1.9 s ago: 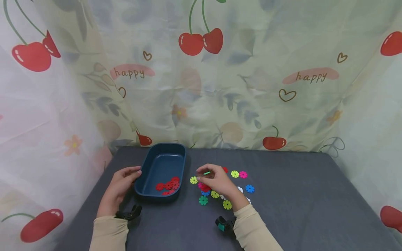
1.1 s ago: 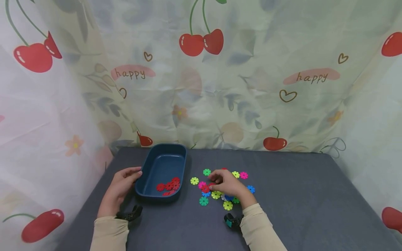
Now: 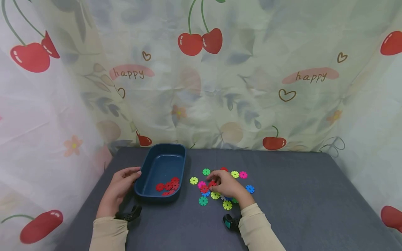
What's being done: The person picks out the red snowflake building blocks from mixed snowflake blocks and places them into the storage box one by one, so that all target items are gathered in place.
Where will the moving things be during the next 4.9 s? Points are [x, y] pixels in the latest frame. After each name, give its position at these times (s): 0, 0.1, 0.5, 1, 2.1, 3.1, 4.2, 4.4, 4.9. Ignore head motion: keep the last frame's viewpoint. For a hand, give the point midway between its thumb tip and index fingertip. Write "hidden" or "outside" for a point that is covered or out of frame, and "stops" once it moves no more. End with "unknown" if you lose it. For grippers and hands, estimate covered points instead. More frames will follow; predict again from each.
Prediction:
red snowflake block: [212, 184] [212, 184] [211, 182] [203, 182] [184, 188] [173, 190] stops
right hand: [208, 183] [208, 183] [207, 183] [199, 183] [181, 186] [186, 178] [203, 182] [202, 183] [202, 185]

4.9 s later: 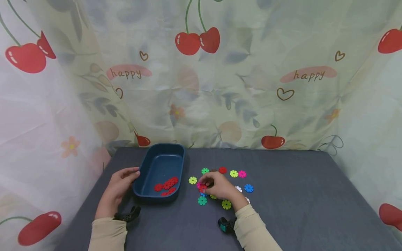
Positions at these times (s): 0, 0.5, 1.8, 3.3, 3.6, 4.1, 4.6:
red snowflake block: [203, 188] [204, 187] [202, 182] [174, 178] [173, 178] [172, 185] [172, 185]
right hand: [201, 185] [201, 186] [198, 180] [175, 174] [174, 174] [174, 175] [187, 170]

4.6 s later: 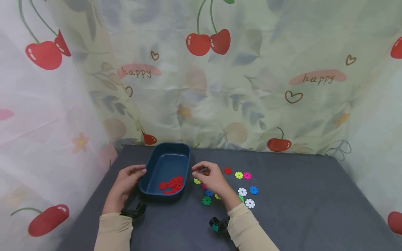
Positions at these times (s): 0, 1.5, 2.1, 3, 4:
red snowflake block: [228, 171] [228, 173] [230, 174] [204, 166] [173, 181]
right hand: [193, 169] [225, 169] [225, 170] [202, 164] [187, 169]

